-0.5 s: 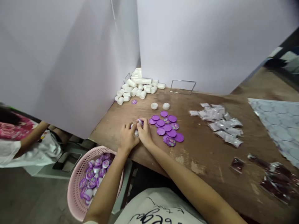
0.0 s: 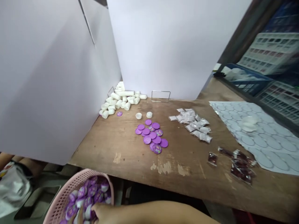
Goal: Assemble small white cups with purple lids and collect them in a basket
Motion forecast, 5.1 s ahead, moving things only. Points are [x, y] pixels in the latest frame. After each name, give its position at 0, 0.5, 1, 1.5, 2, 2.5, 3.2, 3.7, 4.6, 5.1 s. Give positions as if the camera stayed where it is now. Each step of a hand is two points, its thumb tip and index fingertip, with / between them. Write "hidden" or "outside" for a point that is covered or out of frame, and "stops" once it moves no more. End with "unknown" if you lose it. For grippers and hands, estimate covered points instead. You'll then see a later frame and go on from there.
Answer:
small white cup: [139, 116] [139, 116] [146, 122] [156, 130] [169, 140] [163, 134] [152, 136] [158, 135] [162, 135] [160, 133]
small white sachet: hidden [206, 136] [207, 135] [183, 129] [172, 138] hidden hidden hidden hidden hidden
dark brown sachet: [213, 159] [213, 159] [213, 159] [213, 159] [212, 152] [164, 133] [152, 135] hidden hidden hidden
left hand: [88, 219]/[82, 202] [135, 127]/[132, 118] [163, 119]/[163, 117] [179, 128]/[181, 131] [174, 135]/[171, 134] [167, 132]/[167, 130] [157, 131]/[153, 124] [161, 131]/[160, 127] [163, 131]/[162, 126] [163, 132]/[162, 125]
right hand: outside/[88, 215] [182, 132]/[178, 128] [187, 132]/[185, 132] [179, 129]/[175, 130] [209, 151]/[207, 150] [168, 134]/[165, 134] [160, 129]/[161, 128] [165, 131]/[159, 129] [168, 132]/[165, 131] [165, 136]/[160, 128]

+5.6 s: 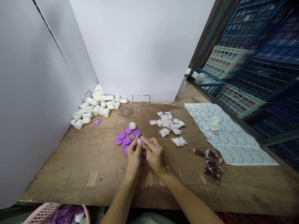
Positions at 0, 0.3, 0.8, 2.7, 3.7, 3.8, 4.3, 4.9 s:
small white cup: [140, 142] [140, 142] [144, 142] [116, 166] [118, 163] stops
long stack of white cups: [105, 98] [105, 98] [105, 98] [110, 103] [126, 139] [126, 138] [118, 134] [111, 130]
round purple lid: [142, 141] [141, 140] [143, 139] [115, 165] [117, 162] stops
right hand: [146, 144]/[140, 136] [142, 146]/[138, 135] [142, 144]/[139, 135] [114, 168]/[114, 161] [127, 134]/[126, 133] [128, 134]/[128, 132] [145, 131]/[146, 125] [130, 155]/[128, 148]

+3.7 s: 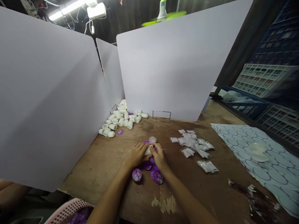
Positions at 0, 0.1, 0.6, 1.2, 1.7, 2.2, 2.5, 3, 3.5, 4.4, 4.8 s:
long stack of white cups: [148, 151] [148, 150] [140, 144] [134, 140] [131, 143] stops
short stack of white cups: hidden hidden hidden [122, 139] [114, 146] [124, 146] [125, 146] [124, 149] stops
handful of purple lids: hidden hidden hidden hidden hidden hidden [155, 163] [141, 164] [85, 201] outside outside
left hand: [151, 154]/[150, 146] [149, 154]/[148, 146] [142, 147]/[140, 139] [135, 143]/[133, 135] [121, 150]/[118, 142] [126, 150]/[123, 142] [127, 151]/[125, 142] [118, 151]/[120, 143] [77, 196]/[76, 188] outside outside
right hand: [150, 146]/[148, 145] [151, 146]/[149, 144] [166, 146]/[167, 140] [150, 169]/[148, 160] [154, 168]/[152, 164] [155, 166]/[151, 163] [156, 165]/[152, 161] [143, 157]/[139, 158] [100, 196]/[99, 177] [129, 176]/[128, 171] [130, 177]/[128, 174]

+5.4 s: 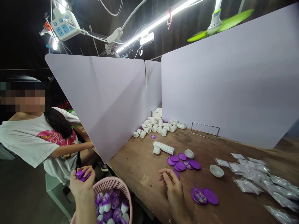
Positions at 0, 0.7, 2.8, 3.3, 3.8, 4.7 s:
small white cup: [217, 170] [217, 170] [217, 170] [217, 170] [217, 170] [188, 174]
handful of purple lids: [83, 175] [137, 130] hidden hidden hidden hidden
left hand: [78, 171]/[77, 171] [131, 120]/[135, 122] unknown
right hand: [164, 172]/[161, 172] [173, 179]/[171, 179] [182, 194]/[176, 193] [183, 194]/[176, 190] [197, 194]/[190, 184] [207, 173]/[203, 167]

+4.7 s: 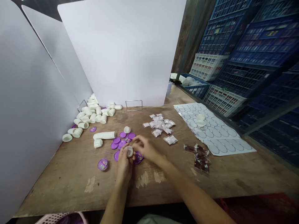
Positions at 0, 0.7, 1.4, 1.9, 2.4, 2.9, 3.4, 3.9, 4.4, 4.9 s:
small white cup: [129, 151] [133, 156] [138, 161] [129, 160] [132, 161] [135, 160] [137, 157] [138, 156] [139, 159] [133, 162]
round purple lid: hidden hidden hidden [145, 152] [132, 157] [134, 156] [137, 154] [138, 153] [140, 156] [132, 159]
dark brown sachet: hidden hidden [139, 160] [129, 161] hidden hidden hidden hidden hidden hidden
right hand: [138, 143]/[136, 139] [159, 146]/[153, 145] [138, 157]/[134, 161] [147, 154]/[144, 151] [138, 160]/[129, 157] [139, 161]/[132, 153] [138, 161]/[135, 152] [139, 159]/[135, 151] [139, 162]/[137, 153] [134, 166]/[130, 157]

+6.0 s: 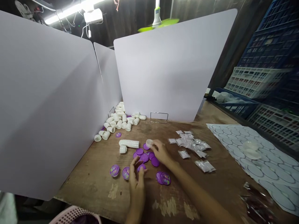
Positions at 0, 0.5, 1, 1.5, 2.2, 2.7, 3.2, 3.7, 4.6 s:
small white cup: [149, 143] [154, 156] [155, 159] [156, 158] [156, 158] [151, 159] [152, 160] [155, 158] hidden
round purple lid: hidden hidden hidden hidden hidden [161, 175] [165, 162] [155, 157] hidden
small white sachet: [184, 154] [182, 153] [156, 158] [156, 159] hidden hidden hidden hidden hidden
dark brown sachet: hidden hidden hidden [235, 193] [156, 159] [151, 160] [152, 161] hidden hidden
left hand: [140, 165]/[138, 158] [151, 151]/[154, 151] [154, 154]/[156, 155] [158, 156]/[156, 156] [157, 157]/[159, 155] [152, 156]/[152, 150] [152, 156]/[152, 151] [152, 155]/[153, 148] [120, 174]/[113, 173]
right hand: [151, 148]/[149, 148] [185, 154]/[183, 154] [156, 158]/[152, 158] [236, 201]/[232, 197] [159, 157]/[154, 158] [163, 166]/[158, 161] [163, 165]/[162, 159] [156, 165]/[152, 154] [141, 146]/[139, 143]

